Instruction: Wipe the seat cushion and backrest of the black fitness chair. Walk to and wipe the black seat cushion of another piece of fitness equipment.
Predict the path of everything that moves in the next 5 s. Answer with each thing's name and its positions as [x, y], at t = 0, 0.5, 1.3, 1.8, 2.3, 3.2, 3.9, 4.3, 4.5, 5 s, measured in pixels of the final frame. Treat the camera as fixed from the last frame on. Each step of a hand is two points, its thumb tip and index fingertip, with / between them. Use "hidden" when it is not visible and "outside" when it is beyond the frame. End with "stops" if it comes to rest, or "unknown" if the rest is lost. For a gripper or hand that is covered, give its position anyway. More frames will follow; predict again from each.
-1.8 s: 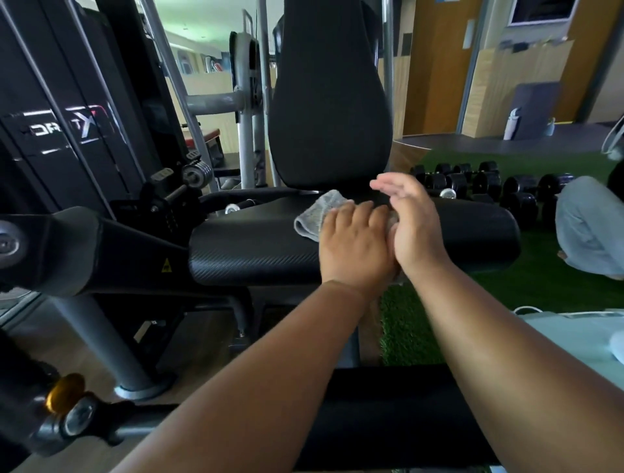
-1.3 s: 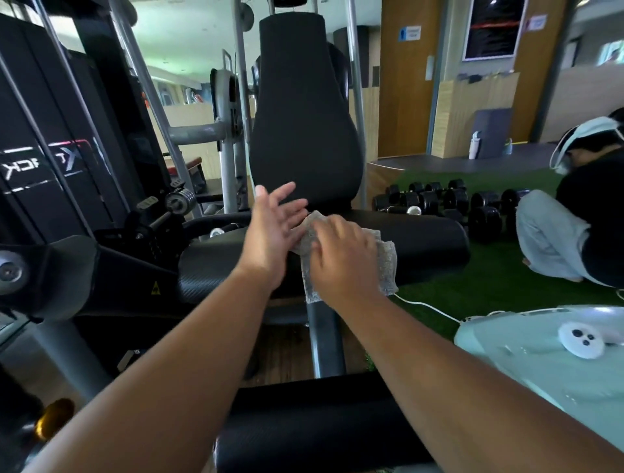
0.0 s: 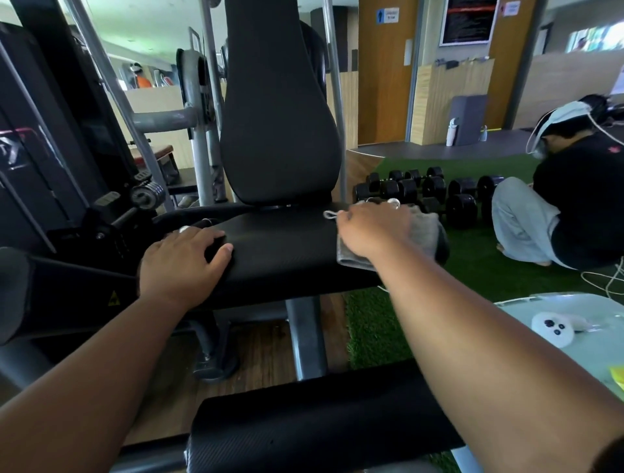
grey cleaning cloth: [387, 237] [376, 232] [366, 223] [352, 211] [310, 205] [263, 210] [245, 220] [174, 201] hidden hidden
left hand: [228, 245]/[221, 234] [229, 245]/[221, 235] [223, 226]/[210, 222] [224, 230]/[209, 228] [223, 229]/[208, 231] [225, 235]/[209, 236] [220, 228]/[183, 202] [55, 229]/[47, 209] unknown
right hand: [348, 207]/[360, 218] [326, 211]/[331, 216] [332, 215]/[338, 208] [323, 209]/[323, 203] [287, 208]/[286, 207] [238, 215]/[219, 218] [210, 221]/[196, 223] [115, 183]/[108, 210] unknown

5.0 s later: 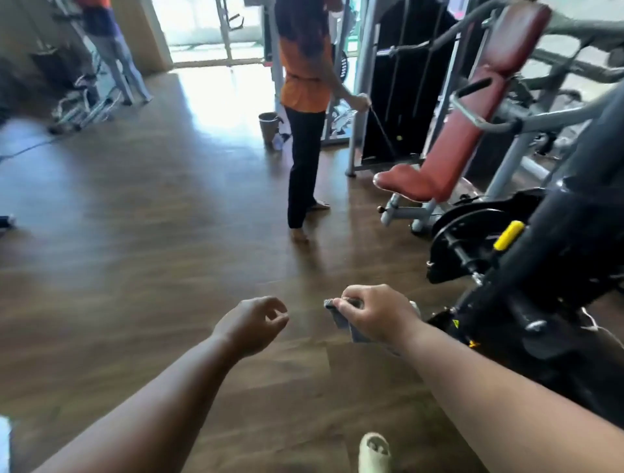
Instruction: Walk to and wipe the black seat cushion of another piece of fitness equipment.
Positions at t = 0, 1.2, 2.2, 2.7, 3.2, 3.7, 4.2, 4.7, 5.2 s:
grey cleaning cloth: [366, 320] [209, 156] [216, 85] [225, 68] [229, 50] [247, 46] [264, 35] [268, 36] [278, 35]
left hand: [289, 317]/[288, 318] [165, 166]/[166, 169] [184, 90]/[185, 93] [199, 66]/[200, 68] [207, 56]/[206, 57] [231, 46]/[231, 48] [252, 35]/[253, 37] [258, 33]/[259, 35] [271, 31]/[273, 33]
right hand: [336, 300]/[348, 307] [192, 152]/[199, 155] [207, 80]/[211, 84] [218, 63]/[221, 66] [223, 47]/[226, 50] [245, 42]/[247, 44] [262, 33]/[263, 35] [267, 33]/[269, 36] [279, 33]/[279, 35]

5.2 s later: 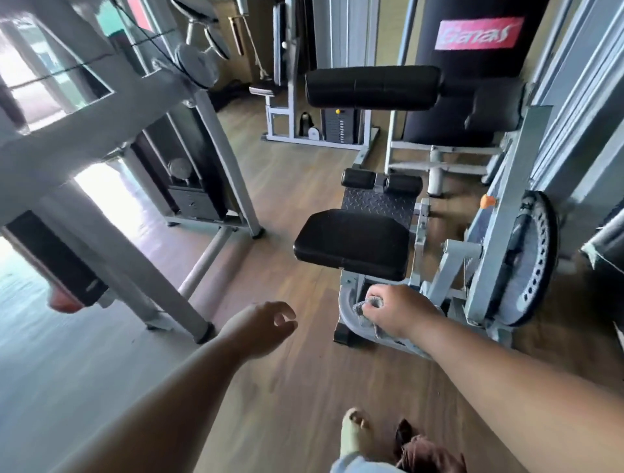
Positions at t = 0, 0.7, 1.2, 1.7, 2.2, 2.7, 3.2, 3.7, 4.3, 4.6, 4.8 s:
grey cleaning cloth: [382, 318] [381, 249] [388, 258] [373, 253] [365, 248] [374, 223] [377, 220] [375, 223] [358, 219] [344, 226] [375, 231]
left hand: [296, 319]/[297, 317] [332, 236]/[335, 238] [326, 230]/[319, 221] stops
right hand: [366, 304]/[371, 311] [372, 232]/[373, 237] [381, 255]/[384, 251] [365, 250]/[363, 244] [356, 244]/[353, 239] [361, 222]/[361, 216] [366, 216]/[366, 210] [363, 219]/[361, 213] [347, 215]/[345, 209] [336, 224]/[330, 221] [365, 227]/[365, 222]

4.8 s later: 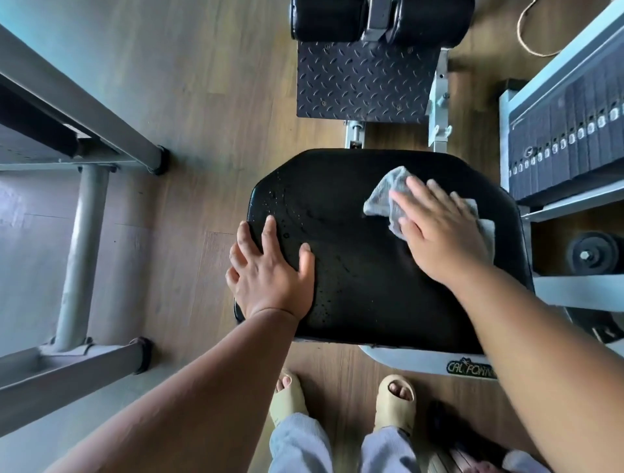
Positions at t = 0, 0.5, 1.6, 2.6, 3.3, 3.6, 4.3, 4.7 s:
grey cleaning cloth: [427, 216] [341, 265] [332, 191] [269, 217] [344, 269] [307, 285] [443, 296] [441, 297]
left hand: [302, 245]/[269, 219] [292, 241]/[267, 220] [355, 169]/[341, 137] [283, 183]/[255, 183] [384, 275]/[366, 228] [338, 298]/[315, 249] [492, 318]/[466, 271] [319, 251]/[294, 215]
right hand: [407, 215]/[396, 189] [405, 235]/[398, 201] [426, 223]/[415, 195] [424, 223]/[416, 197] [426, 223]/[416, 197] [427, 222]/[416, 196] [486, 203]/[464, 189] [422, 312]/[422, 265]

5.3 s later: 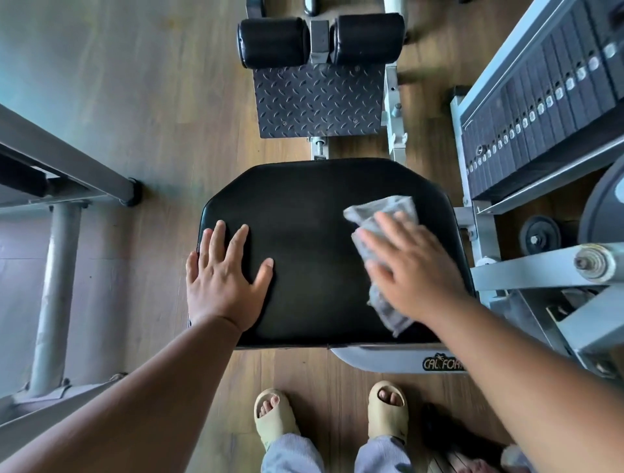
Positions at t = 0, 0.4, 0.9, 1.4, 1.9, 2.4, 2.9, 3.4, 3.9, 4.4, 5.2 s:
grey cleaning cloth: [390, 261] [324, 246] [300, 215] [349, 192] [251, 272] [348, 223] [352, 292] [327, 274] [247, 271] [237, 198] [197, 277]
left hand: [266, 259]/[241, 228] [265, 259]/[241, 228] [267, 259]/[242, 226] [257, 263]/[230, 226] [216, 274]/[202, 251] [220, 273]/[211, 253] [222, 277]/[209, 257] [208, 276]/[206, 255] [291, 276]/[264, 237] [267, 187]/[244, 173] [222, 260]/[196, 271]
right hand: [374, 253]/[367, 225] [326, 250]/[314, 221] [285, 215]/[275, 187] [323, 187]/[329, 164] [242, 282]/[230, 248] [312, 229]/[321, 199] [346, 312]/[337, 276] [289, 285]/[294, 243] [335, 243]/[331, 216] stops

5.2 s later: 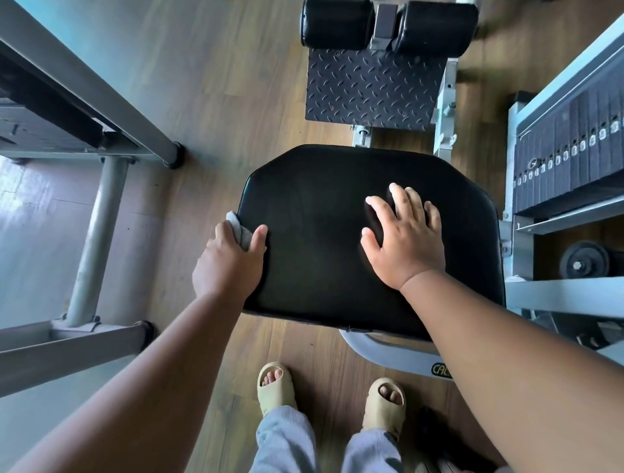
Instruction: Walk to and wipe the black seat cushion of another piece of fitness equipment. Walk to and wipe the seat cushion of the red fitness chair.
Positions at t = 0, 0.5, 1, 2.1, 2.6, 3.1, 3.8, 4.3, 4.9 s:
grey cleaning cloth: [234, 242] [361, 291] [458, 319] [403, 318] [421, 324] [365, 218] [329, 227] [307, 188] [294, 325]
left hand: [260, 230]/[234, 237] [383, 317]/[381, 289] [423, 293]/[431, 271] [261, 242]/[283, 226] [270, 243]/[283, 227] [274, 253]/[280, 229] [274, 255]/[281, 229] [267, 252]/[250, 213] [218, 443]/[214, 398]
right hand: [370, 229]/[374, 202] [442, 233]/[420, 216] [456, 336]/[472, 285] [390, 328]/[407, 284] [377, 347]/[411, 270] [347, 201]/[384, 171] [319, 223]/[329, 180] [292, 176]/[301, 142] [269, 320]/[252, 285]

